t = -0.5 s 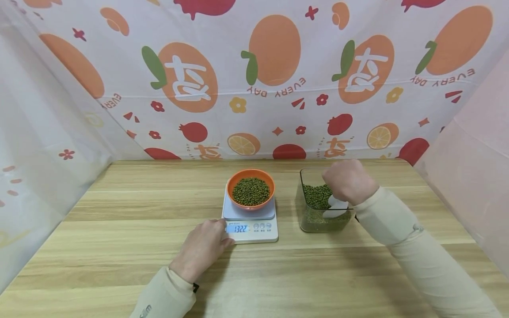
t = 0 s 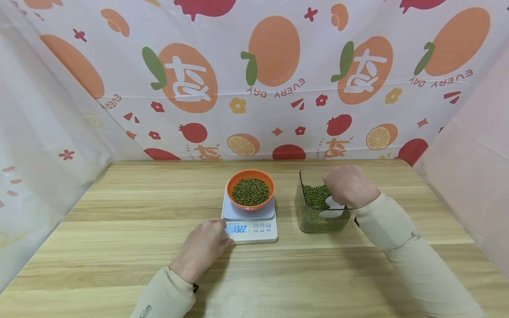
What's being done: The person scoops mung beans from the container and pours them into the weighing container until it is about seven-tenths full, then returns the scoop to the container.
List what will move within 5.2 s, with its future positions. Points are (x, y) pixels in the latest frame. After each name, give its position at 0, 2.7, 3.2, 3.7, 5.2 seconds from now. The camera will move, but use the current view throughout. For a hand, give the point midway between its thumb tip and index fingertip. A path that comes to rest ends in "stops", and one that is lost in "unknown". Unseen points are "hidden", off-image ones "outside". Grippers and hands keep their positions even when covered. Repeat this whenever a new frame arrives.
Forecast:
white plastic scoop: (334, 206) hidden hidden (323, 200) (321, 196)

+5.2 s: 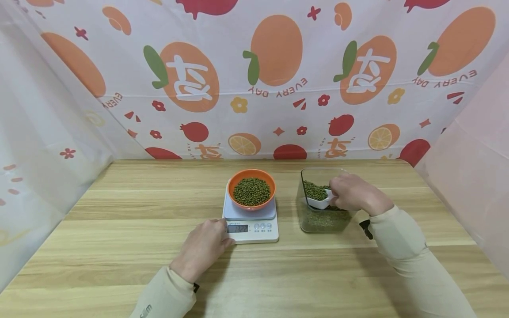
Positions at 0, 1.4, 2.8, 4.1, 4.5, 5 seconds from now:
white plastic scoop: (323, 197) (326, 193) (330, 183) (331, 179) (327, 177) (316, 173)
right hand: (321, 202) (325, 201) (335, 198) (335, 194) (331, 191) (319, 186)

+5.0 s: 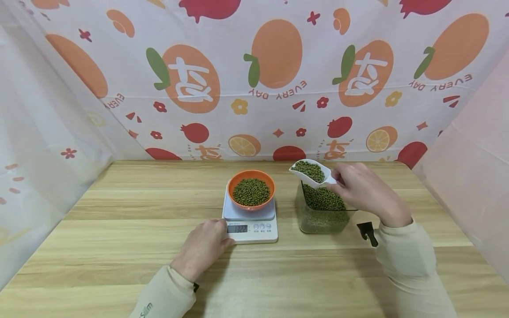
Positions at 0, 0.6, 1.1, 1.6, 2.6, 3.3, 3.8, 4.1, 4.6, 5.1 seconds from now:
white plastic scoop: (315, 174) (296, 173) (285, 173) (279, 172) (273, 176) (271, 180) (272, 179) (273, 179) (272, 177) (267, 173)
right hand: (317, 186) (301, 183) (291, 180) (284, 181) (276, 182) (272, 180) (273, 179) (275, 177) (276, 175) (270, 172)

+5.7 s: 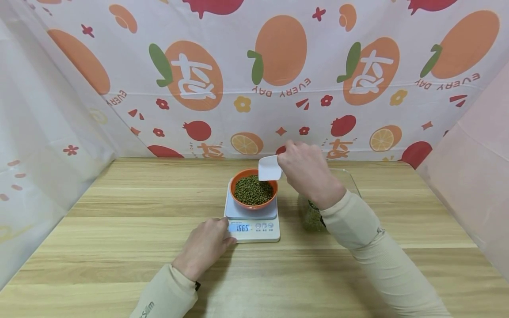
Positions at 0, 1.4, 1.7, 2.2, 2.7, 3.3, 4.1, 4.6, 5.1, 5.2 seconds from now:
white plastic scoop: (271, 168) (276, 169) (280, 167) (289, 166) (302, 163) (317, 166) (328, 168) (330, 176) (328, 183) (327, 184)
right hand: (278, 163) (279, 171) (285, 171) (296, 170) (307, 172) (320, 172) (333, 172) (334, 178) (331, 184) (330, 185)

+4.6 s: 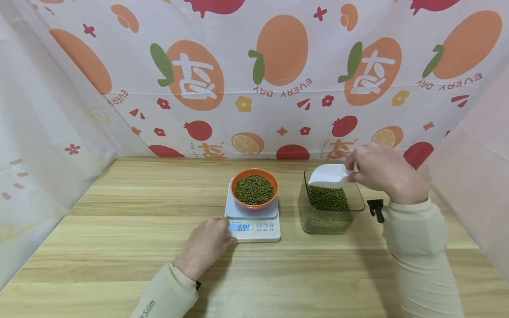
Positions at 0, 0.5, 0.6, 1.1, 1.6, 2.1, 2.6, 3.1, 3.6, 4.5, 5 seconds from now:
white plastic scoop: (331, 176) (329, 183) (328, 184) (328, 186) (331, 191) (333, 195) (333, 197) (331, 199) (330, 201) (326, 200) (324, 200)
right hand: (336, 178) (332, 184) (331, 186) (333, 187) (335, 190) (336, 195) (334, 195) (333, 200) (331, 204) unknown

